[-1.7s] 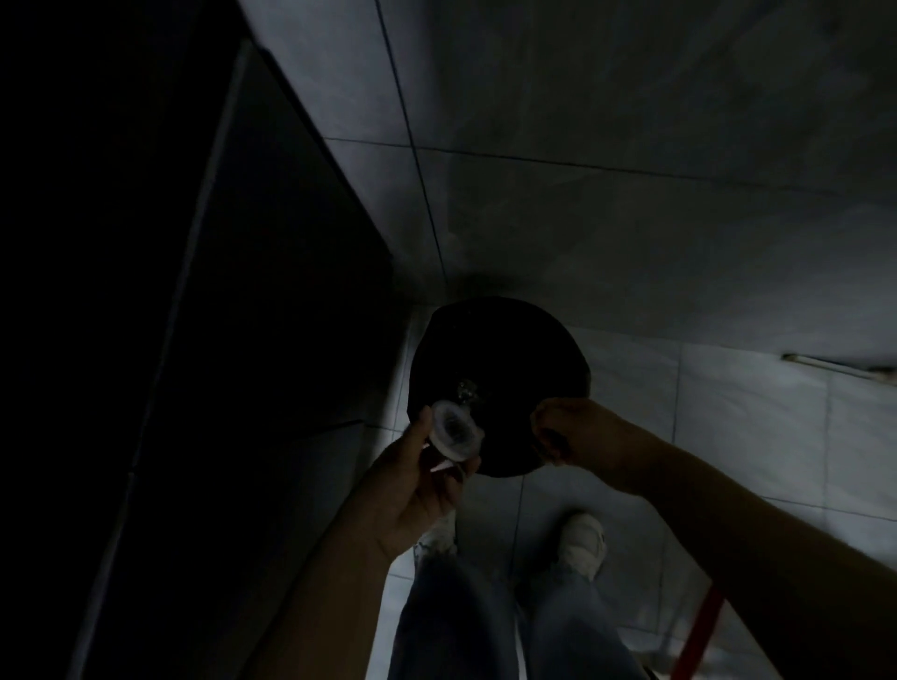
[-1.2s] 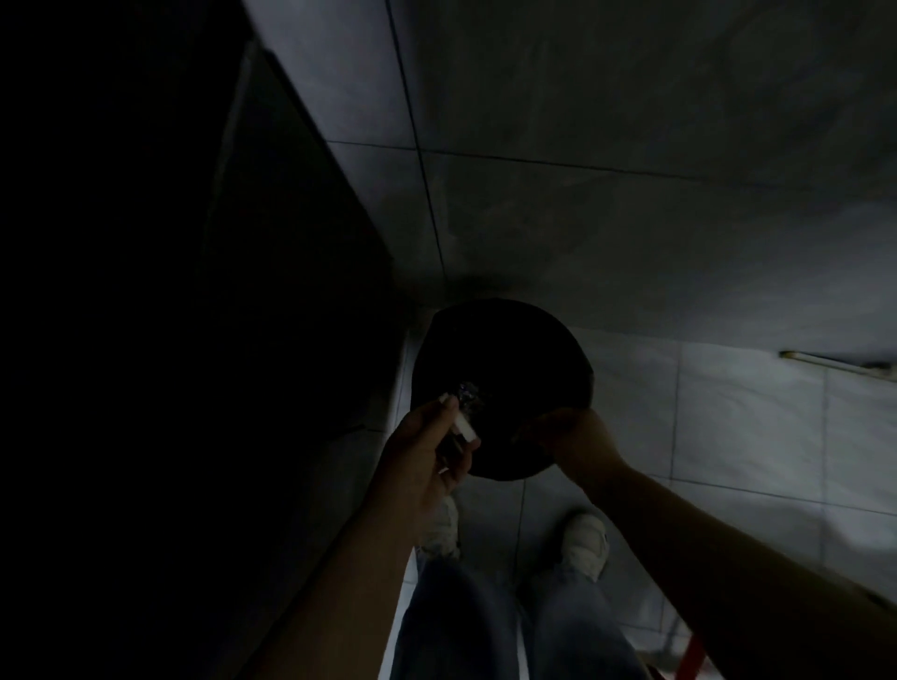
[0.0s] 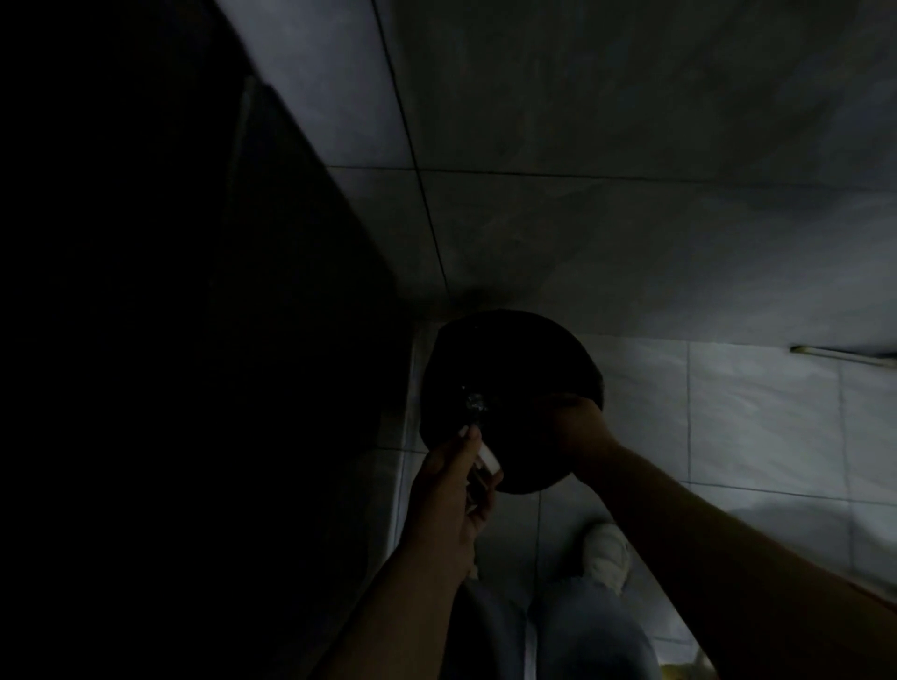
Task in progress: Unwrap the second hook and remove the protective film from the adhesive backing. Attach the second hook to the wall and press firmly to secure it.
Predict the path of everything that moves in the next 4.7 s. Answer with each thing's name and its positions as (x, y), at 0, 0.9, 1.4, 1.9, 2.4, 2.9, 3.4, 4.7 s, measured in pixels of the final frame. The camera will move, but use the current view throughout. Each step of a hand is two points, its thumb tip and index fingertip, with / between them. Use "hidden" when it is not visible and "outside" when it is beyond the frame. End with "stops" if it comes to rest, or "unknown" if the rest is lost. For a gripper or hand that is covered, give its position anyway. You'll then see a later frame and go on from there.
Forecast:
white round adhesive hook: (484, 458) (538, 403) (635, 304) hidden hidden hidden hidden hidden
left hand: (474, 432)/(477, 426) (522, 377)/(523, 380) (581, 279)/(609, 236) unknown
right hand: (539, 408)/(536, 408) (553, 413)/(550, 402) (669, 328)/(670, 302) unknown

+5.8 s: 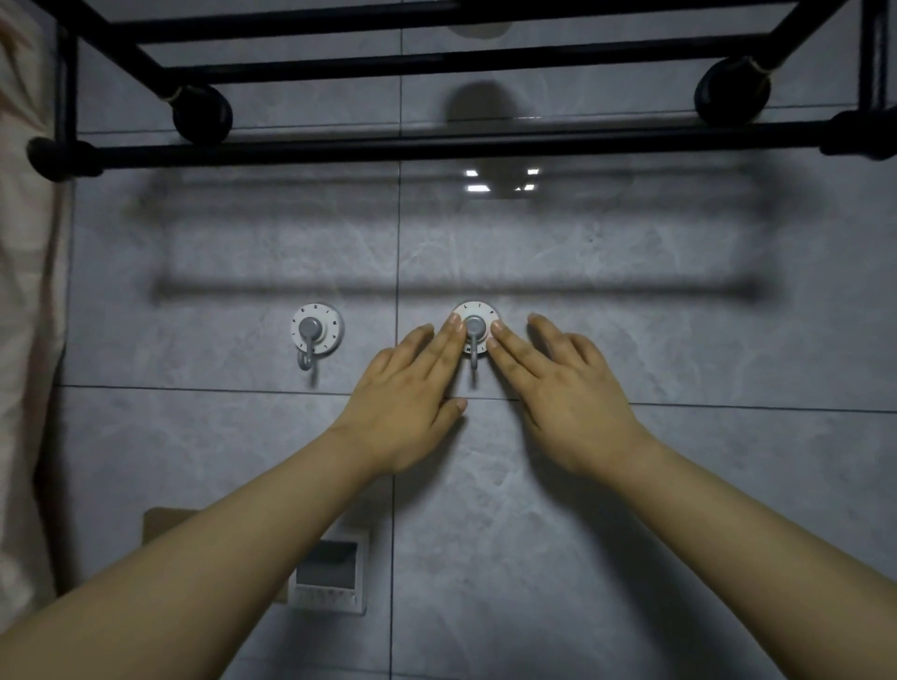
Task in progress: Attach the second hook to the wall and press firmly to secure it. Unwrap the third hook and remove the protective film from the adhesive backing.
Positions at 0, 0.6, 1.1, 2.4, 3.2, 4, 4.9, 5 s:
left hand: (465, 397)/(460, 322) (462, 402)/(457, 334) (457, 402)/(458, 331) outside outside outside outside outside
right hand: (527, 393)/(496, 338) (495, 365)/(476, 321) (494, 347)/(467, 306) outside/(198, 678) outside outside outside outside

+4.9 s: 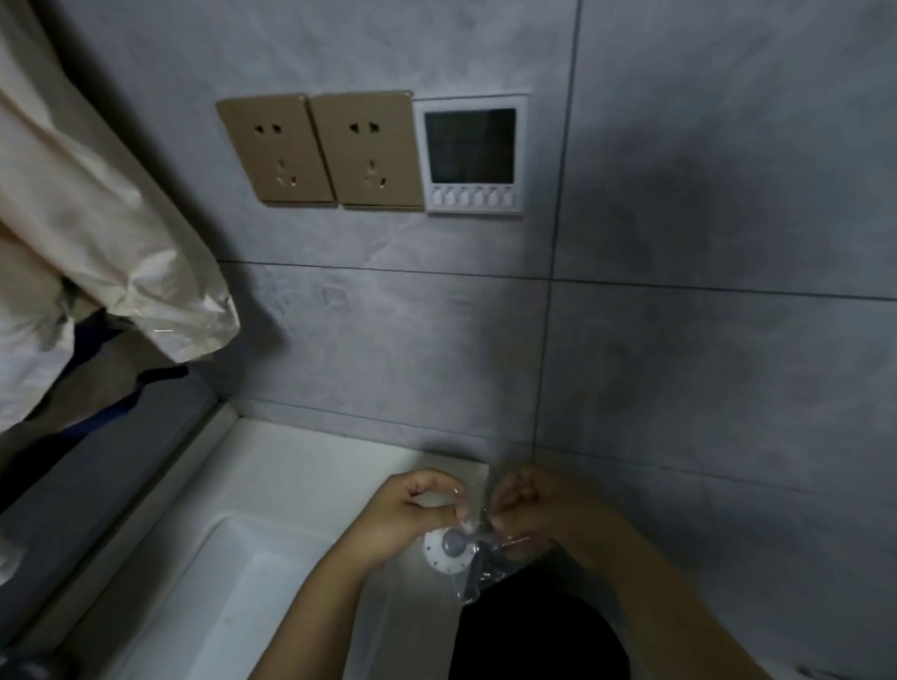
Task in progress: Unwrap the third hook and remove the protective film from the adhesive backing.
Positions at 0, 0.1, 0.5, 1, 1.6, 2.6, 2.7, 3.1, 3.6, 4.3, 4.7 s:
white round adhesive hook: (450, 547) (475, 535) (561, 514) (594, 523) (612, 521) (680, 551) (681, 554) (695, 548) (730, 568) (661, 622) (619, 643)
clear plastic wrapper: (479, 550) (491, 536) (566, 516) (611, 523) (628, 524) (660, 556) (658, 557) (667, 551) (641, 549) (585, 631) (565, 672)
left hand: (462, 514)/(462, 493) (476, 498)/(477, 476) (562, 506)/(546, 486) (599, 516)/(589, 512) (616, 516)/(606, 510) (651, 544)/(665, 524) (649, 548)/(663, 527) (648, 542)/(650, 540) (608, 573)/(611, 562) (561, 663)/(563, 654) outside
right hand: (494, 531)/(495, 505) (517, 526)/(523, 505) (597, 522)/(607, 507) (685, 529)/(688, 525) (739, 528)/(745, 526) (692, 550)/(688, 538) (687, 552)/(685, 534) (702, 553)/(711, 549) (742, 569)/(737, 564) (673, 626)/(671, 625) (631, 646)/(629, 643)

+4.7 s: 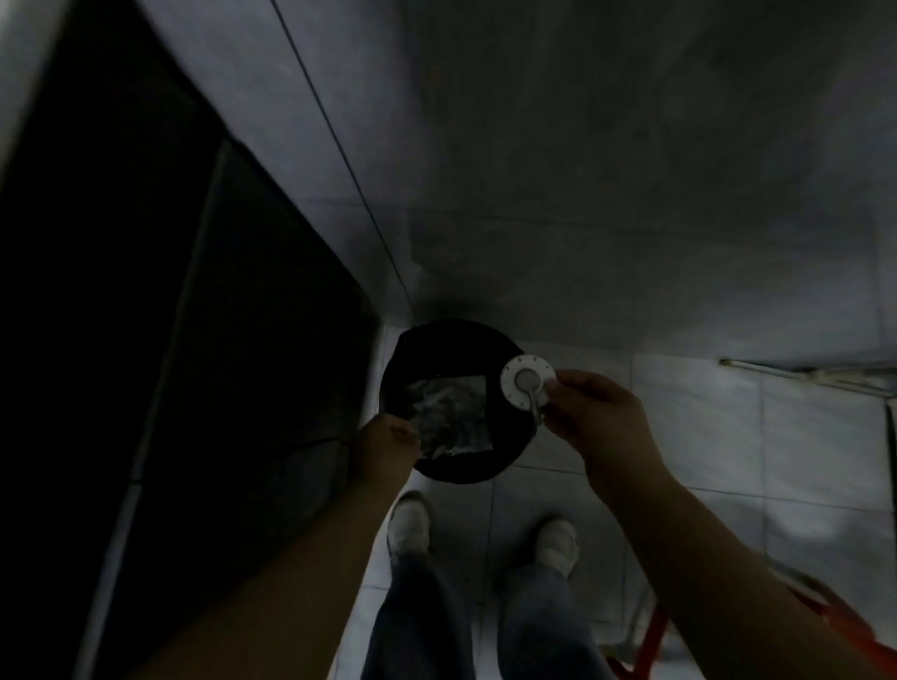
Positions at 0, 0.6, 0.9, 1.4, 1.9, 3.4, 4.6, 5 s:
white round adhesive hook: (527, 381) (521, 385) (519, 395) (484, 416) (464, 395) (445, 412) (449, 417) (461, 412)
clear plastic wrapper: (450, 415) (443, 403) stops
clear protective film: hidden hidden hidden hidden hidden hidden (460, 403) (485, 401)
left hand: (409, 446)/(414, 439) (432, 404)/(424, 397) (433, 436)/(433, 429) (447, 418)/(468, 424) (459, 385)/(461, 378) (458, 420)/(452, 377) (441, 405)/(452, 384) (446, 396)/(471, 384)
right hand: (546, 382)/(544, 378) (536, 384)/(535, 379) (536, 393)/(534, 389) (494, 419)/(494, 411) (474, 409)/(472, 390) (453, 390)/(458, 409) (459, 391)/(473, 415) (490, 398)/(505, 418)

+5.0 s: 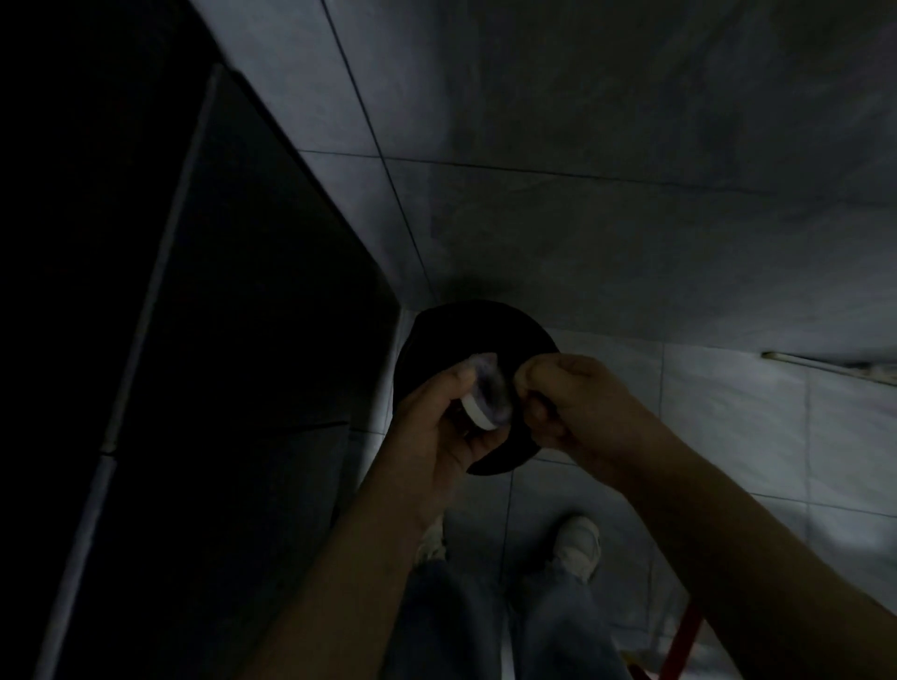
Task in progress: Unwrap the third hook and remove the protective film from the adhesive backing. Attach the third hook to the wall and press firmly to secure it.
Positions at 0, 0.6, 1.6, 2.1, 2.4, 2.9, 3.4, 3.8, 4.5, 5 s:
white round adhesive hook: (484, 393) (440, 366) (413, 413) (450, 392) (481, 357) (626, 88) hidden hidden hidden hidden
clear protective film: (510, 381) (534, 385) hidden hidden hidden hidden hidden hidden hidden hidden
left hand: (467, 374)/(495, 362) (414, 346)/(457, 337) (408, 383)/(408, 380) (445, 362)/(445, 356) (480, 321)/(481, 324) outside/(586, 77) unknown
right hand: (516, 379)/(533, 400) (560, 382)/(571, 399) (496, 396)/(498, 400) (514, 416)/(510, 411) (494, 384)/(509, 356) (667, 121)/(694, 97) unknown

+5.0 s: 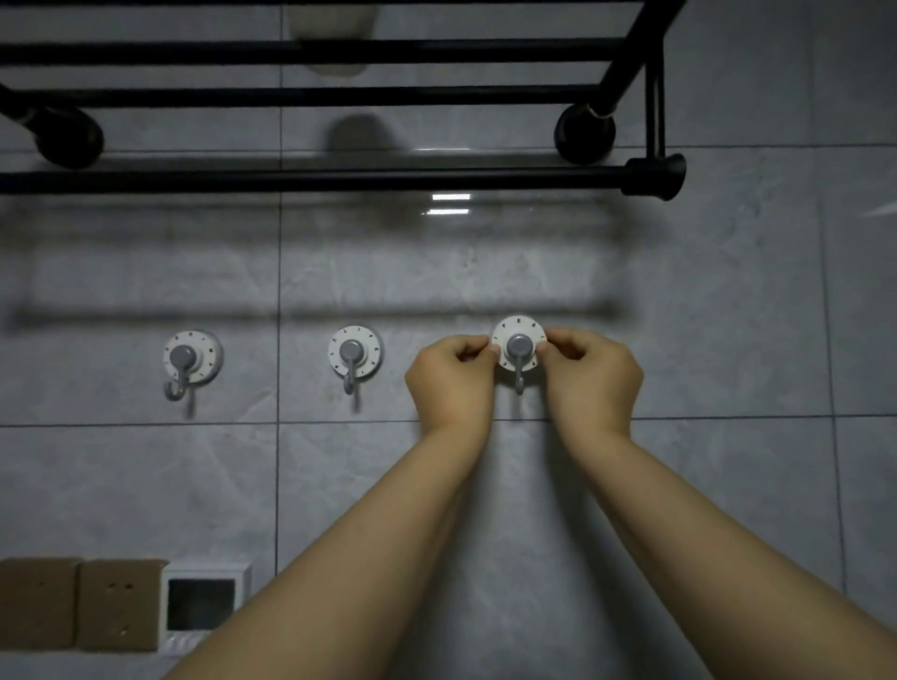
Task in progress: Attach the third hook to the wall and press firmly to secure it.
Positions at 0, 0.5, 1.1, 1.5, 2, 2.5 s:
left hand: (494, 346)/(495, 340) (482, 355)/(492, 355) (483, 355)/(489, 353) (481, 399)/(500, 339) (483, 409)/(497, 341) (483, 421)/(495, 352)
right hand: (547, 340)/(540, 329) (540, 342)/(528, 339) (530, 345)/(532, 345) (540, 382)/(509, 332) (549, 392)/(514, 336) (553, 418)/(525, 354)

